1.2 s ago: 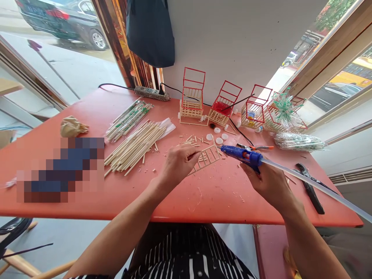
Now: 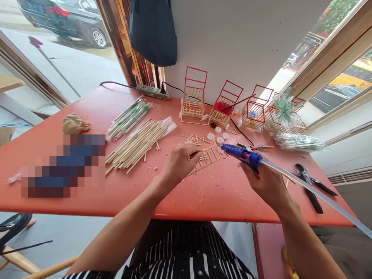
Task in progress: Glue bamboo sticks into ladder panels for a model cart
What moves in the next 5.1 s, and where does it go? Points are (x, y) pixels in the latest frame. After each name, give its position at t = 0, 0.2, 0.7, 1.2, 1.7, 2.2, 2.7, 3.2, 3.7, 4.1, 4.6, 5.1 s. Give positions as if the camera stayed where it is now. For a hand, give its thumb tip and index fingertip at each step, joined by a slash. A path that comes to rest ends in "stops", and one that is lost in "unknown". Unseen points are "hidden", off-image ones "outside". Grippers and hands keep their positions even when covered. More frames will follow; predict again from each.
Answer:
blue hot glue gun: (244, 155) (251, 157) (258, 165) (257, 165) (247, 161) (245, 160) (245, 160) (252, 159) (247, 161) (240, 162) (242, 162) (250, 164)
bamboo ladder panel with rungs: (206, 158) (203, 157) (202, 163) (204, 165) (204, 166) (203, 166) (203, 166) (204, 165) (203, 166) (203, 167) (203, 166) (202, 161)
left hand: (200, 152)/(203, 157) (199, 150)/(202, 154) (204, 153)/(206, 154) (205, 155)/(207, 154) (206, 158)/(208, 156) (206, 157)/(208, 157) (206, 157)/(208, 156) (206, 157)/(207, 156) (205, 157)/(207, 156) (207, 158)/(207, 158) (209, 158)/(204, 158) (208, 154)/(201, 154)
right hand: (241, 162)/(242, 159) (247, 164)/(250, 168) (253, 173)/(256, 182) (252, 172)/(250, 179) (243, 169)/(245, 177) (241, 168)/(244, 176) (242, 168)/(245, 176) (246, 166)/(249, 172) (242, 169)/(245, 176) (237, 169)/(241, 177) (238, 169)/(243, 178) (245, 173)/(245, 178)

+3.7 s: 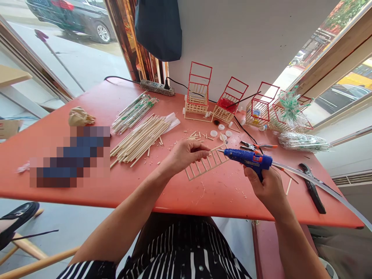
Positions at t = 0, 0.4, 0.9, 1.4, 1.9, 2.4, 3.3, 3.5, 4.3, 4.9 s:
blue hot glue gun: (251, 159) (244, 160) (245, 159) (253, 162) (260, 164) (260, 164) (253, 157) (254, 156) (287, 152) (279, 157)
bamboo ladder panel with rungs: (206, 163) (206, 163) (206, 162) (206, 157) (208, 156) (208, 154) (210, 159) (210, 159) (218, 147) (226, 144)
left hand: (209, 153)/(210, 153) (211, 154)/(210, 155) (213, 154)/(208, 154) (211, 150)/(205, 150) (208, 149)/(208, 148) (210, 151)/(209, 147) (211, 155)/(213, 152) (211, 154)/(212, 151) (214, 151)/(215, 150) (211, 153)/(223, 154)
right hand: (245, 166)/(248, 174) (240, 167)/(244, 175) (241, 166)/(246, 175) (248, 170)/(248, 175) (254, 172)/(251, 178) (255, 171)/(250, 177) (248, 165)/(244, 172) (248, 164)/(244, 171) (279, 158)/(277, 161) (281, 154)/(277, 162)

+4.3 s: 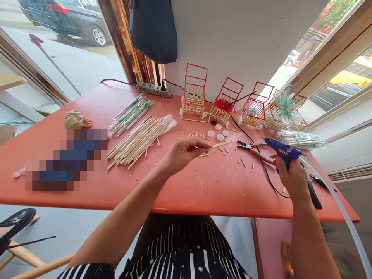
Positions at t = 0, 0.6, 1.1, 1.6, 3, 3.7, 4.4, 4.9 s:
blue hot glue gun: (283, 150) (275, 154) (285, 148) (294, 142) (273, 145) stops
bamboo ladder panel with rungs: (214, 146) (222, 143) (220, 141) (220, 141) (221, 147) (209, 139) (210, 131) (205, 126)
left hand: (210, 150)/(212, 149) (207, 152)/(220, 152) (207, 149)/(218, 150) (207, 149)/(216, 150) (213, 148)/(217, 148) (206, 139)/(204, 137) (205, 130)/(205, 130) (199, 127)/(200, 128)

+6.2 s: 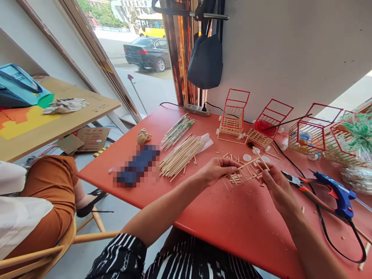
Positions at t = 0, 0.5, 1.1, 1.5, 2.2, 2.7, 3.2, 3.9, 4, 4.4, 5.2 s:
bamboo ladder panel with rungs: (246, 171) (244, 177) (242, 184) (240, 181) (240, 183) (237, 186) (233, 191) (236, 188) stops
left hand: (242, 169)/(241, 167) (244, 175)/(242, 172) (241, 182)/(240, 178) (239, 178)/(238, 175) (243, 177)/(242, 177) (245, 181)/(242, 182) (242, 179)/(239, 182) (235, 184)/(239, 187) (237, 184)/(239, 186) (238, 183)/(240, 186) (242, 183)/(242, 186)
right hand: (262, 169)/(256, 163) (269, 167)/(261, 169) (266, 168)/(257, 170) (262, 171)/(255, 172) (247, 179)/(248, 182) (245, 180)/(243, 183) (240, 184)/(241, 184) (241, 185)/(239, 183) (242, 184)/(240, 182) (243, 185)/(241, 182) (246, 182)/(243, 183)

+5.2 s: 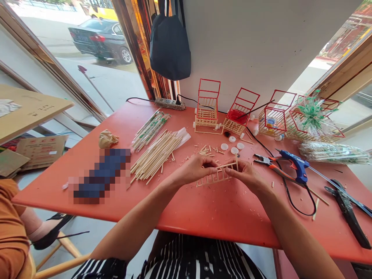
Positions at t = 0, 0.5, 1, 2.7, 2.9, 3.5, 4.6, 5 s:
bamboo ladder panel with rungs: (216, 175) (214, 157) (186, 123) (152, 124) (151, 128) stops
open rectangular bamboo frame: hidden hidden hidden (208, 132) (208, 132) hidden (211, 145) (208, 145)
left hand: (220, 170)/(221, 173) (208, 155)/(207, 153) (178, 127)/(176, 123) (145, 124)/(142, 118) (147, 122)/(145, 116) unknown
right hand: (223, 169)/(222, 170) (241, 160)/(231, 143) (238, 155)/(230, 150) (231, 160)/(226, 154) (238, 154)/(227, 156) (246, 150)/(230, 158) (218, 165)/(214, 164) (220, 161)/(217, 164)

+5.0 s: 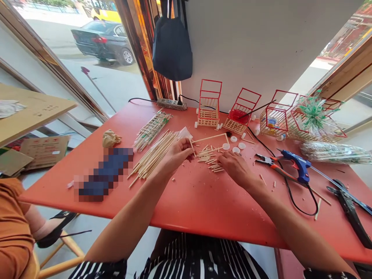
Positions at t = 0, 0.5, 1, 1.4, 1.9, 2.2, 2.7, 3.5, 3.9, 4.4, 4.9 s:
open rectangular bamboo frame: (210, 145) (211, 148) (221, 156) (222, 158) (222, 159) (222, 159) (224, 159) stops
short bamboo stick: hidden hidden (224, 159) (223, 160) (223, 160) (227, 159) (241, 152) (237, 158) (238, 158) (216, 166) (215, 165)
left hand: (197, 151)/(194, 147) (199, 156)/(198, 150) (212, 165)/(210, 159) (214, 168)/(212, 162) (215, 167)/(213, 163) (213, 167)/(212, 163) (216, 168)/(211, 163) (217, 170)/(213, 165) stops
right hand: (221, 161)/(219, 164) (225, 165)/(222, 168) (224, 160)/(224, 163) (223, 161)/(222, 164) (223, 162)/(222, 166) (228, 159)/(228, 163) (240, 154)/(240, 157) (238, 159)/(239, 162) (239, 157)/(239, 161) (215, 166)/(216, 171) (214, 165)/(216, 170)

